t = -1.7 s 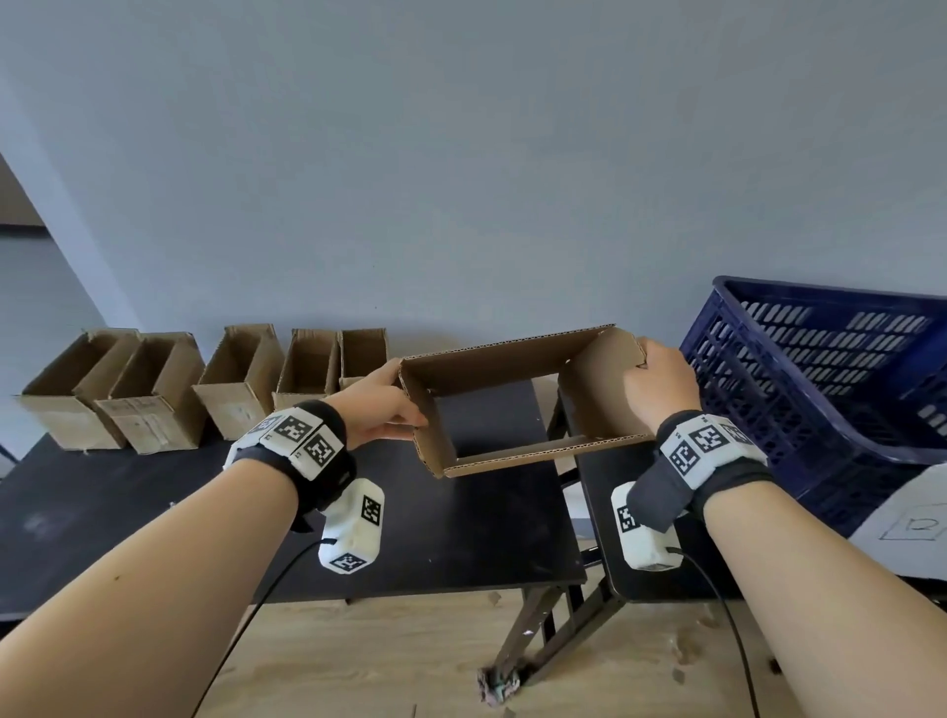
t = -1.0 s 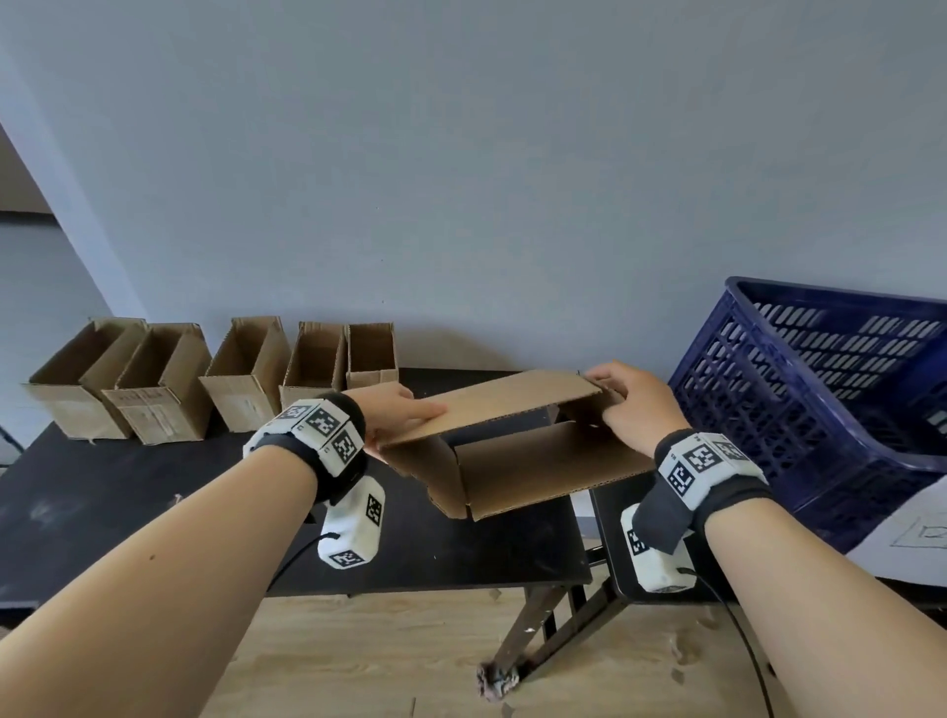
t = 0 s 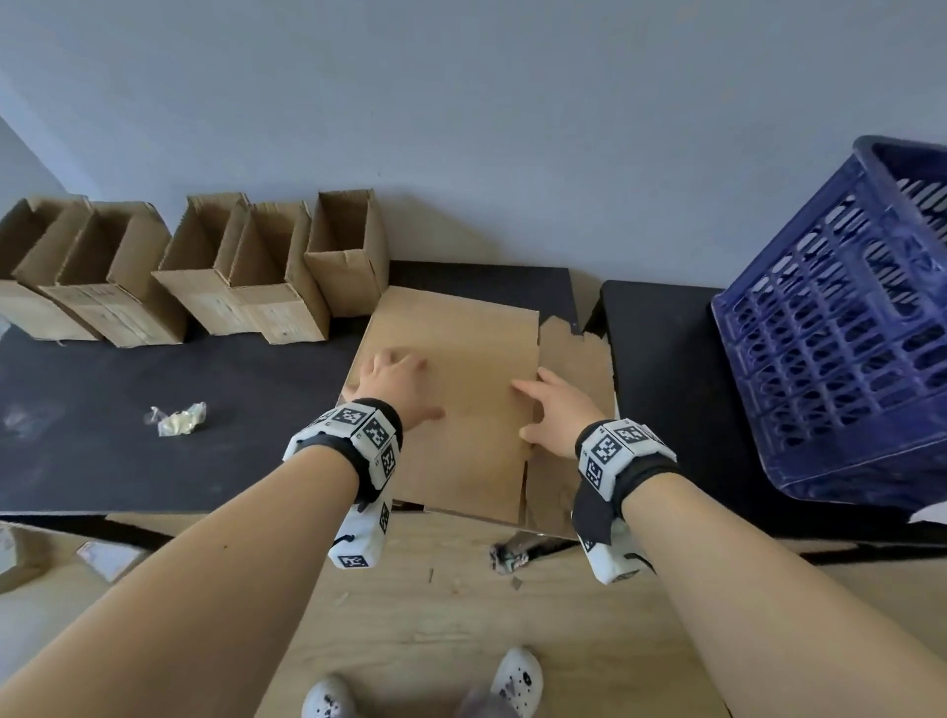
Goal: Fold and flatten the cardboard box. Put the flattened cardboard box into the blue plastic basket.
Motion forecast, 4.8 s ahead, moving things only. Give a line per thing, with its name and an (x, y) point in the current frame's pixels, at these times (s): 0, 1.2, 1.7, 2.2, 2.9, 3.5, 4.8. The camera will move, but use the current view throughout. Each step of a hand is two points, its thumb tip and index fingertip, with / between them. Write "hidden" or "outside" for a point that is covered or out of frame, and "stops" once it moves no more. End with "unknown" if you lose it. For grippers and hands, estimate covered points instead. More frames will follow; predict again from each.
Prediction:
large cardboard box: (476, 406) (491, 416) (504, 419) (627, 256) outside hidden outside
left hand: (446, 408)/(423, 358) (411, 395)/(372, 356) (417, 378)/(370, 370) (474, 219)/(422, 234) outside/(721, 83) outside (895, 311)/(826, 306)
right hand: (522, 428)/(512, 377) (613, 447)/(622, 429) (600, 458)/(624, 461) (737, 366)/(804, 353) outside outside outside

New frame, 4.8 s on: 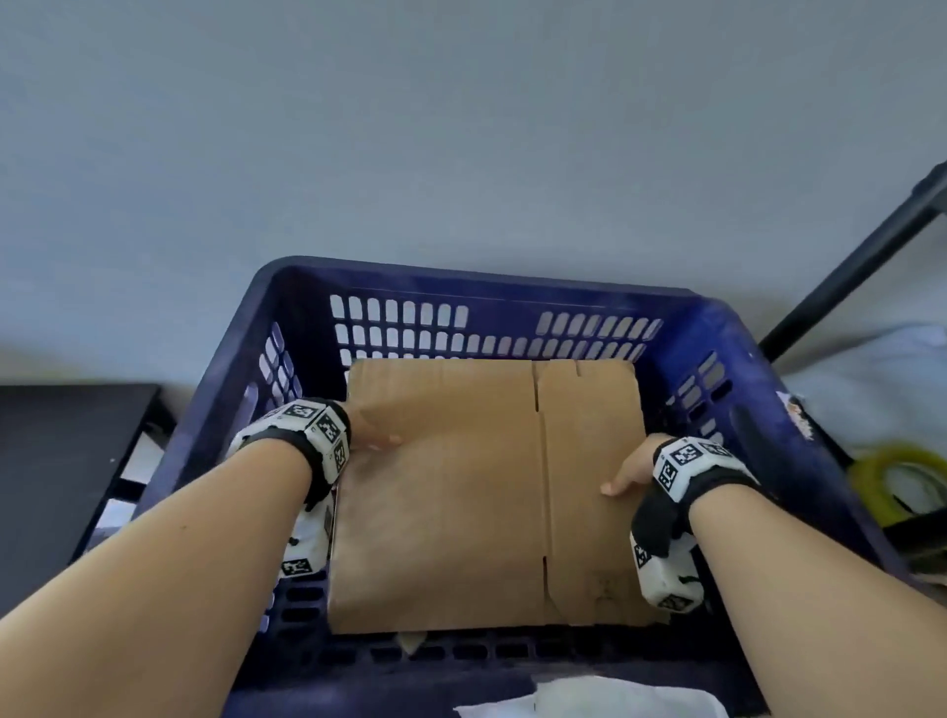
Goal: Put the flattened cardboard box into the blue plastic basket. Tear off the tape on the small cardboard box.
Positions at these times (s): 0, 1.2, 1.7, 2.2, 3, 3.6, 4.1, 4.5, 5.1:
large cardboard box: (496, 493) (496, 515) (495, 524) (485, 530) outside stops
left hand: (396, 441)/(355, 432) (403, 457)/(356, 470) unknown
right hand: (604, 489)/(645, 467) (607, 498)/(638, 477) (624, 487)/(635, 487) (604, 474)/(623, 469) (541, 320)/(523, 307) (445, 248)/(427, 190) outside outside outside

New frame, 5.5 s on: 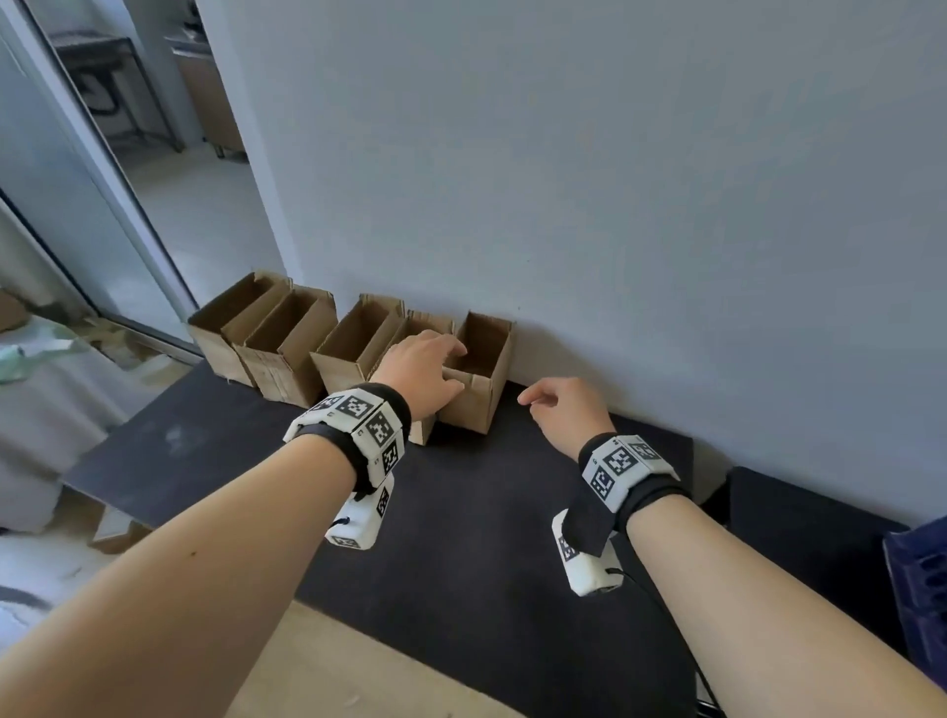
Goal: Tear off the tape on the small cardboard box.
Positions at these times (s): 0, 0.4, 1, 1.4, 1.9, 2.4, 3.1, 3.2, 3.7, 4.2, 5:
small cardboard box: (479, 373) (481, 370) (524, 405) (546, 406) (534, 426) (522, 440) stops
left hand: (460, 376)/(465, 347) (484, 371)/(493, 366) (537, 350)/(529, 349) (541, 352)/(531, 351) (533, 383)/(507, 388) (535, 446)/(537, 385) (525, 471)/(539, 399) (524, 471)/(539, 400) stops
right hand: (542, 403)/(517, 405) (554, 394)/(533, 395) (592, 398)/(573, 396) (613, 394)/(606, 392) (569, 418)/(581, 413) (557, 420)/(558, 414) (532, 436)/(546, 433) (535, 435)/(547, 434) (554, 430)/(561, 438) (531, 431)/(550, 433) (594, 414)/(593, 403)

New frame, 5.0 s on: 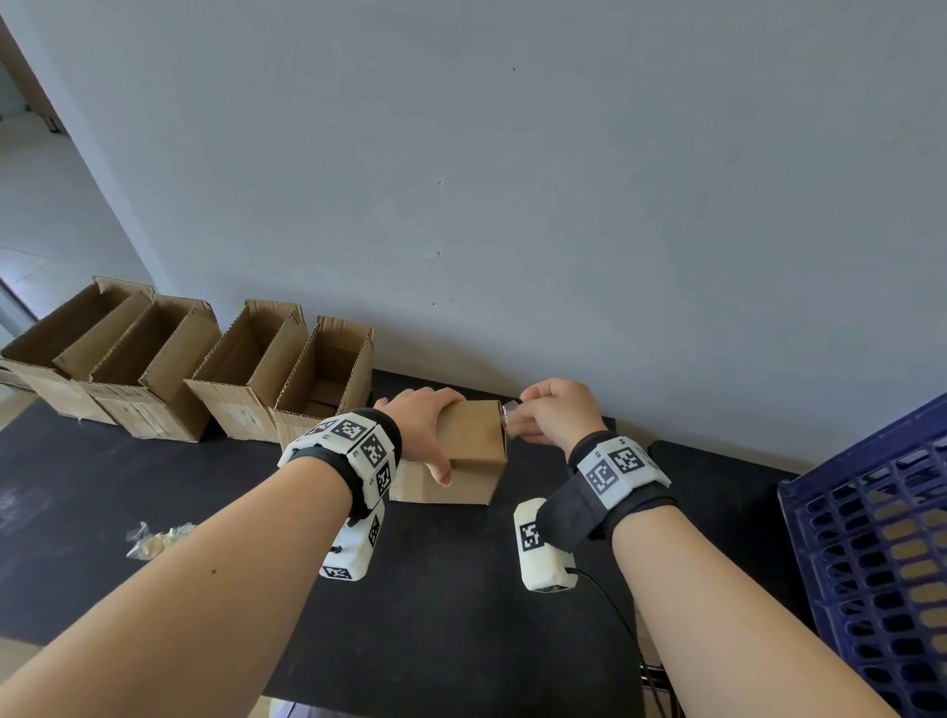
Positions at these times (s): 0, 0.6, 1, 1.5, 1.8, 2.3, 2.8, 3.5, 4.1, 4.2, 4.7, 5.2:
small cardboard box: (453, 453) (452, 453) (451, 449) (480, 441) (476, 453) (479, 459) stops
strip of clear tape: (509, 413) (519, 437) (517, 419) (500, 400) (489, 417) (505, 421) (563, 420) (519, 413) (520, 418) (521, 419) (515, 434) (523, 429)
left hand: (452, 478)/(465, 399) (451, 478)/(465, 401) (471, 467)/(470, 390) (484, 456)/(478, 378) (464, 466)/(459, 386) (463, 467)/(461, 389) (461, 468)/(461, 391) (491, 467)/(488, 399) stops
right hand: (523, 414)/(520, 404) (535, 443)/(528, 431) (541, 410)/(521, 403) (502, 397)/(505, 379) (483, 410)/(495, 401) (504, 418)/(505, 417) (587, 414)/(580, 416) (536, 398)/(532, 390) (530, 411)/(512, 393) (533, 415)/(511, 403) (531, 442)/(504, 434) (546, 424)/(522, 430)

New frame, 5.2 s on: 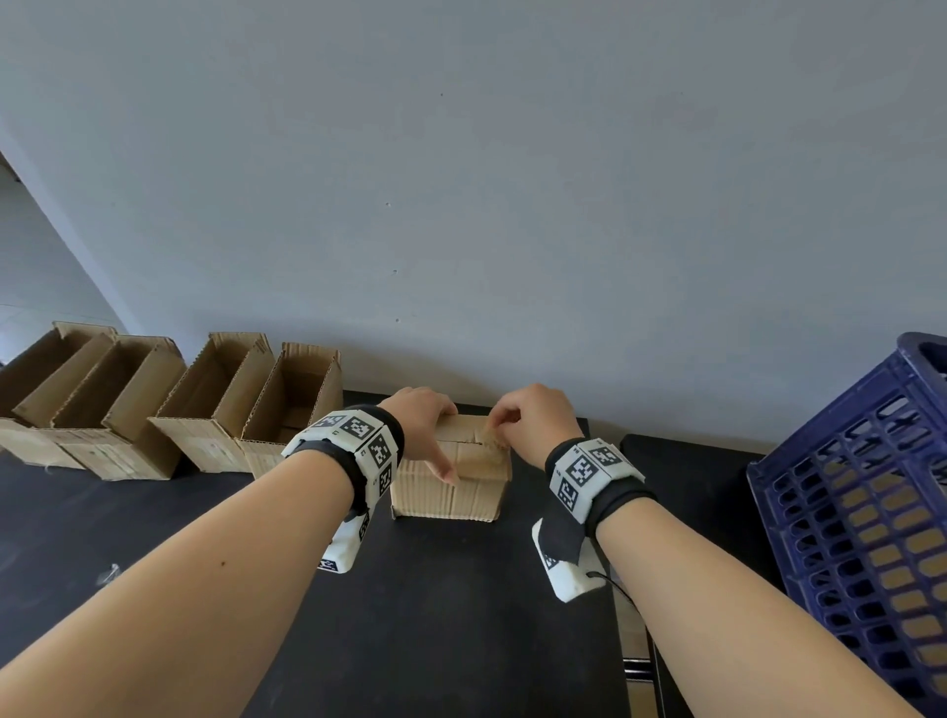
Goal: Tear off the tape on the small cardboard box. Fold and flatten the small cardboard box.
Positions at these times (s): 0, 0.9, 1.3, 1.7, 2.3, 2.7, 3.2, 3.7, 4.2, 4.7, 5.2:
small cardboard box: (451, 469) (450, 466) (457, 458) (457, 458) (457, 458) (457, 458) (457, 458) (457, 458) (456, 467) (460, 461) (449, 448)
strip of clear tape: (485, 434) (546, 417) (449, 354) (221, 387) (103, 577) (137, 572) hidden hidden hidden hidden hidden
left hand: (459, 478)/(455, 410) (470, 451)/(460, 389) (445, 327)/(447, 356) (237, 379)/(244, 366) (122, 564)/(130, 565) (142, 545)/(151, 550) (183, 539)/(169, 532) (361, 408)/(355, 406) (440, 414)/(417, 396) (449, 401)/(432, 404) (424, 380)/(409, 397)
right hand: (508, 427)/(484, 435) (583, 418)/(571, 406) (471, 349)/(462, 344) (243, 394)/(241, 380) (180, 512)/(181, 496) (209, 508)/(209, 497) (252, 472)/(239, 468) (457, 410)/(442, 400) (517, 438)/(526, 394) (498, 406)/(499, 413) (482, 402)/(501, 411)

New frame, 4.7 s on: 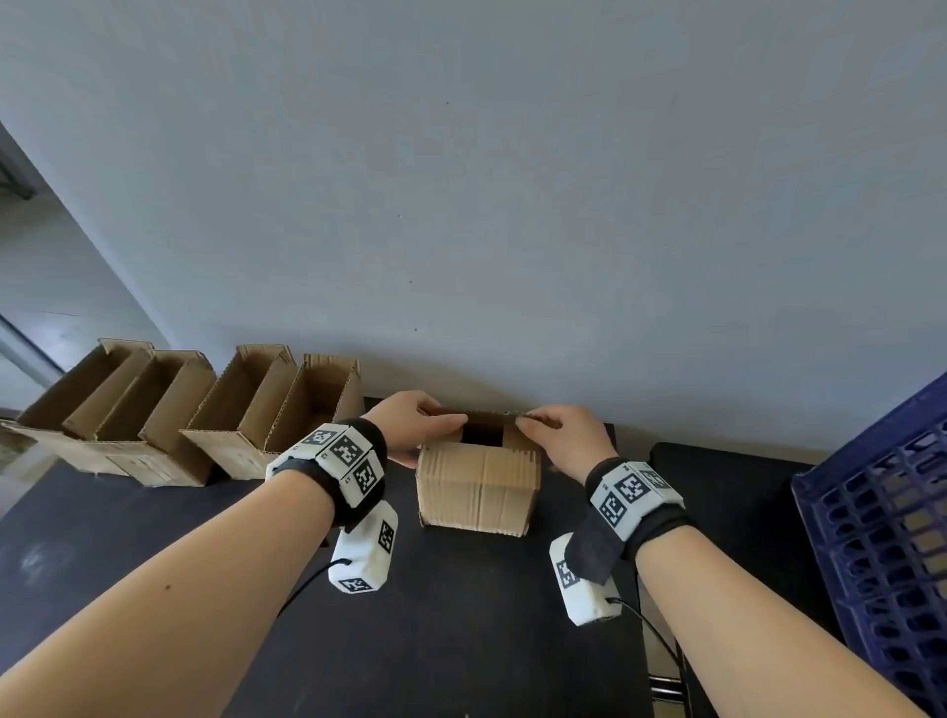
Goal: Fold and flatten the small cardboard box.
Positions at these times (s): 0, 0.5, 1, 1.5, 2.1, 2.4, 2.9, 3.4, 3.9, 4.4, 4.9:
small cardboard box: (478, 474) (466, 460) (464, 448) (485, 465) (503, 448) (519, 461) (496, 495) (494, 514) (493, 516) (506, 501) (551, 510)
left hand: (465, 414)/(449, 416) (439, 393)/(425, 410) (435, 394)/(424, 408) (467, 407)/(454, 414) (477, 439)/(459, 392) (466, 474)/(491, 430) (479, 539)/(484, 469) (463, 528)/(471, 485) (459, 516)/(472, 487) (448, 458)/(427, 437) (512, 501)/(517, 481)
right hand: (516, 418)/(518, 424) (498, 415)/(520, 422) (499, 487)/(512, 421) (512, 464)/(532, 449) (549, 443)/(547, 421) (579, 458)/(562, 405) (569, 508)/(520, 464) (548, 522)/(501, 509) (548, 519)/(502, 510) (553, 462)/(551, 449) (589, 509)/(619, 477)

